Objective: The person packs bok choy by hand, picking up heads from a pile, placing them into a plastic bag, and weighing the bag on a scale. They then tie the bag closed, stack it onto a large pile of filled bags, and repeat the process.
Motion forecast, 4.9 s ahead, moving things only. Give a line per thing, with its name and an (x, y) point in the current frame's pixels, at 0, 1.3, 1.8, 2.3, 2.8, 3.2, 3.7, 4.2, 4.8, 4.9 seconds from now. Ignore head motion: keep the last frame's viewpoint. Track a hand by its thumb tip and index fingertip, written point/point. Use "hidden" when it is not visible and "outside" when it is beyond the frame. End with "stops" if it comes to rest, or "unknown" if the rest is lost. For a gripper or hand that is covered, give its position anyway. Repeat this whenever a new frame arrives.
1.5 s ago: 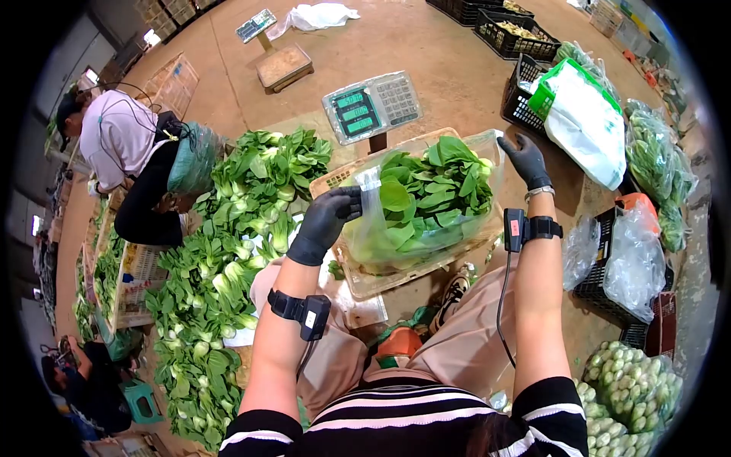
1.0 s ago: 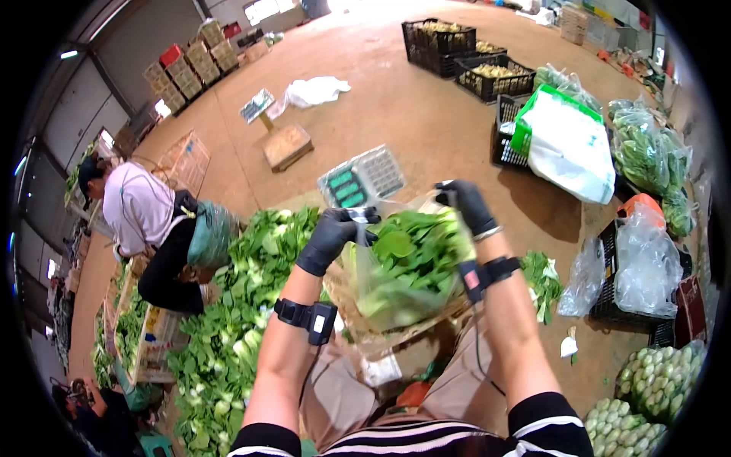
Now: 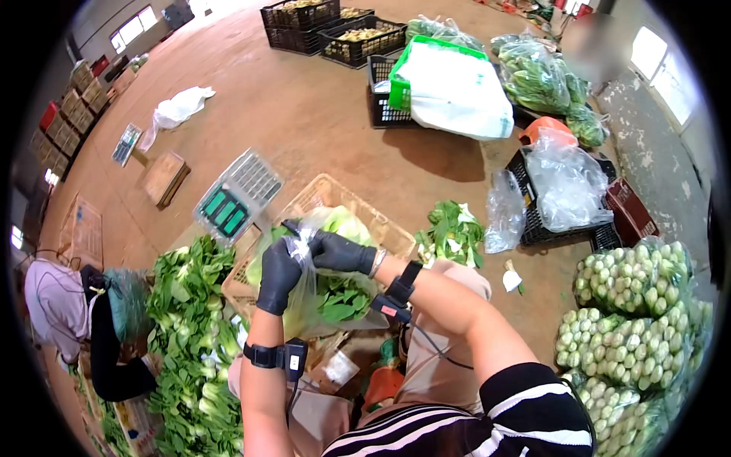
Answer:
clear bag of bok choy: (320, 272) (311, 272) (307, 268) (328, 271) (340, 272) (345, 266) (352, 268) (340, 266) (324, 264) (325, 259)
left hand: (304, 243)/(297, 243) (268, 254)/(269, 253) (268, 249)/(263, 253) (282, 245)/(277, 253) (278, 260)/(282, 253) (289, 260)/(291, 251) (299, 258)/(300, 258) (283, 244)/(284, 251) (283, 224)/(285, 225) (289, 228)/(290, 229)
right hand: (310, 259)/(298, 245) (337, 239)/(334, 236) (333, 267)/(329, 265) (320, 310)/(330, 301) (297, 262)/(295, 257) (307, 262)/(304, 258) (312, 256)/(306, 249) (307, 253)/(307, 246) (322, 278)/(317, 276) (321, 278)/(319, 275)

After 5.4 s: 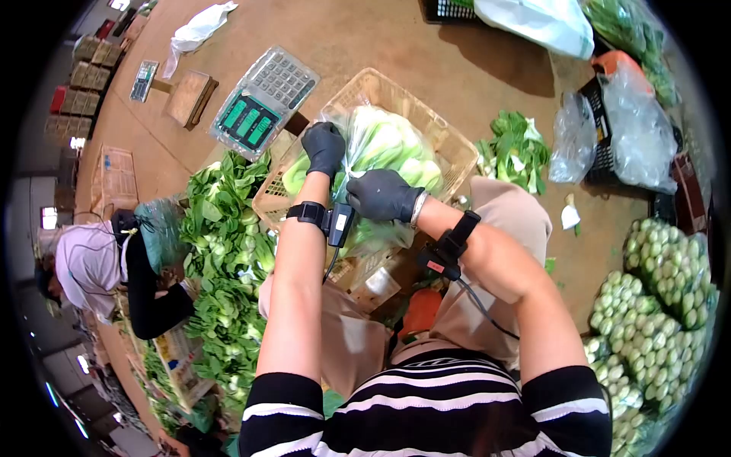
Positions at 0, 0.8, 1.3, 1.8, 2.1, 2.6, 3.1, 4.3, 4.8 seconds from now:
clear bag of bok choy: (368, 169) (359, 186) (343, 188) (330, 197) (316, 200) (339, 195) (324, 216) outside outside
left hand: (334, 127)/(335, 130) (296, 159)/(293, 153) (346, 179)/(345, 167) (303, 280)/(304, 268) (236, 281)/(235, 273) (260, 328)/(263, 323) outside outside outside
right hand: (353, 197)/(358, 194) (354, 195)/(356, 193) (348, 167)/(335, 157) (342, 182)/(322, 170) (346, 184)/(327, 164) (368, 179)/(358, 162) (334, 173)/(331, 148) outside outside

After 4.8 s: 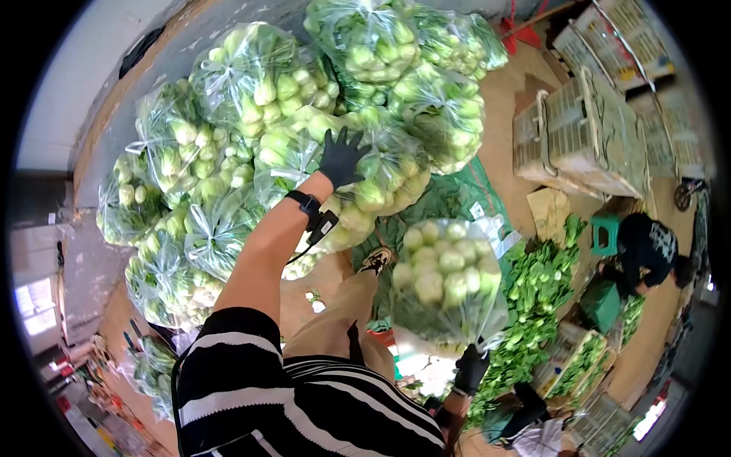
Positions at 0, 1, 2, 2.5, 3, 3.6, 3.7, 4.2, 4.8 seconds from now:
clear bag of bok choy: (448, 286) (392, 137) (387, 123) (402, 125) (394, 126) (392, 120) (394, 116) (416, 66) (423, 86)
left hand: (369, 163)/(369, 137) (340, 181)/(339, 164) (339, 170)/(330, 140) (318, 183)/(311, 177) (324, 170)/(308, 148) (320, 170)/(305, 149) stops
right hand: (472, 341)/(477, 333) (428, 118)/(423, 115) (377, 135)/(386, 108) (367, 149)/(377, 129) (373, 143)/(396, 115) (379, 120)/(394, 105) (396, 109)/(398, 100) (429, 15)/(449, 23) (449, 52)/(445, 48)

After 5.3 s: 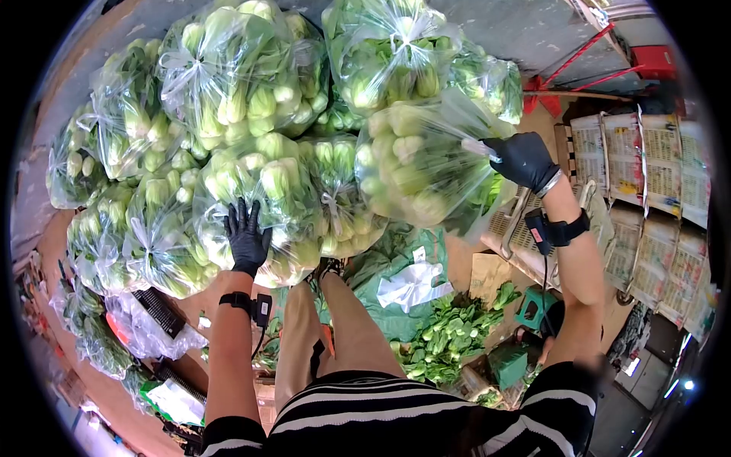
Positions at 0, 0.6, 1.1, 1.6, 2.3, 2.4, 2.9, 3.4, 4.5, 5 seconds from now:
clear bag of bok choy: (432, 162) (417, 168) (418, 175) (424, 159) stops
clear bag of bok choy: (258, 203) (258, 203) (258, 203) (258, 203) (258, 203) (258, 203) (257, 219) (265, 211) (252, 204) (253, 197)
left hand: (268, 225)/(256, 199) (269, 226)/(257, 199) (269, 226)/(257, 199) (250, 264)/(234, 240) (231, 324)/(224, 315) (218, 319)/(212, 307) (150, 262)/(132, 246) (169, 255)/(153, 235) (157, 248)/(147, 245) (157, 239)/(152, 239)
right hand: (493, 156)/(487, 142) (464, 157)/(466, 156) (439, 175)/(442, 163) (423, 201)/(430, 172) (313, 284)/(307, 277) (296, 273)/(293, 263) (269, 251)/(265, 220) (269, 245)/(271, 218) (244, 233)/(251, 218) (239, 231)/(241, 221)

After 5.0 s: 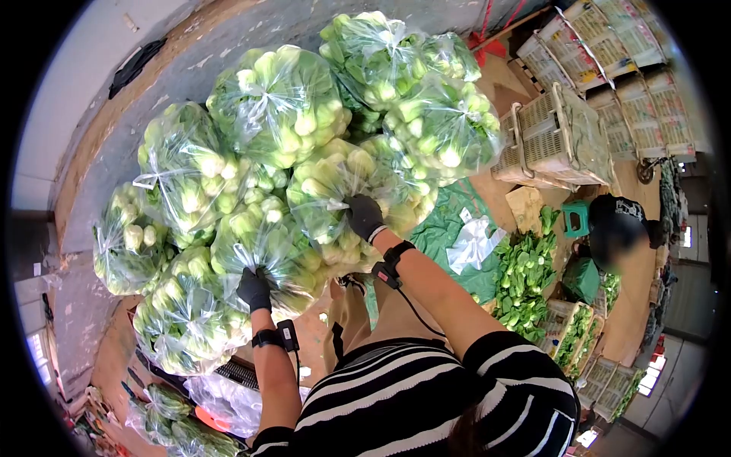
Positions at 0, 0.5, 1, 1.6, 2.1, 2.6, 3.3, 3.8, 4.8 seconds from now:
clear bag of bok choy: (335, 197) (333, 193) (345, 207) stops
bunch of empty clear plastic bags: (474, 244) (474, 244) (474, 244) (474, 244) (474, 244) (474, 244) (495, 251) (499, 306) (516, 292)
left hand: (259, 265)/(252, 270) (260, 268)/(248, 269) (417, 316)/(417, 305) (501, 303)/(497, 298) (518, 311)/(513, 310) (477, 248)/(469, 246) (501, 253)/(500, 249) (520, 317)/(522, 314) (525, 288)/(525, 290)
right hand: (349, 206)/(347, 199) (350, 236)/(351, 203) (468, 318)/(476, 325) (486, 363)/(481, 363) (520, 358)/(516, 355) (494, 337)/(493, 335) (499, 349)/(503, 343) (516, 327)/(526, 326) (512, 387)/(515, 389)

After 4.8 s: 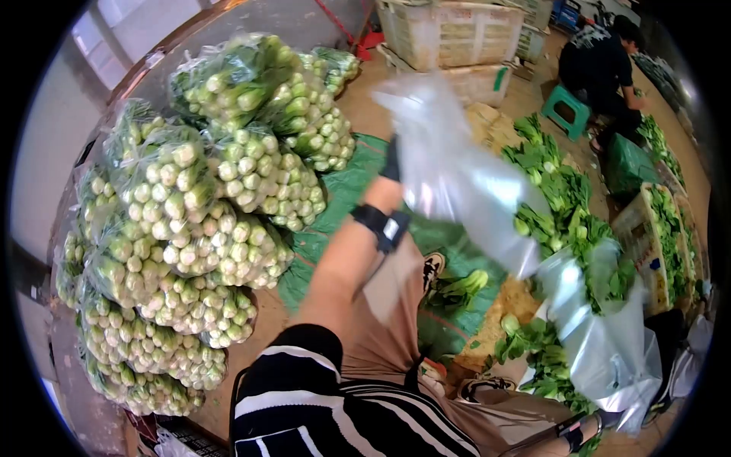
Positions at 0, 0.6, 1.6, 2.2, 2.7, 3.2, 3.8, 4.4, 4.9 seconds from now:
bunch of empty clear plastic bags: (451, 166) (420, 184) (423, 189) stops
single empty clear plastic bag: (600, 337) (610, 343) (522, 237) (509, 242) (537, 284) (523, 270) (519, 291) (509, 260) (470, 278)
left hand: (423, 121)/(433, 128) (414, 206)/(413, 210) (505, 245)/(519, 228) (489, 215)/(506, 215) (517, 289)/(530, 264) (497, 244)/(508, 236) (510, 243)/(520, 253) (467, 235)/(477, 221) (449, 215)/(459, 217)
right hand: (620, 385)/(627, 384) (603, 368)/(621, 365) (513, 338)/(502, 331) (488, 324)/(464, 318) (508, 327)/(500, 317) (527, 326)/(522, 317) (482, 331)/(467, 325) (570, 322)/(551, 293) (522, 329)/(517, 320)

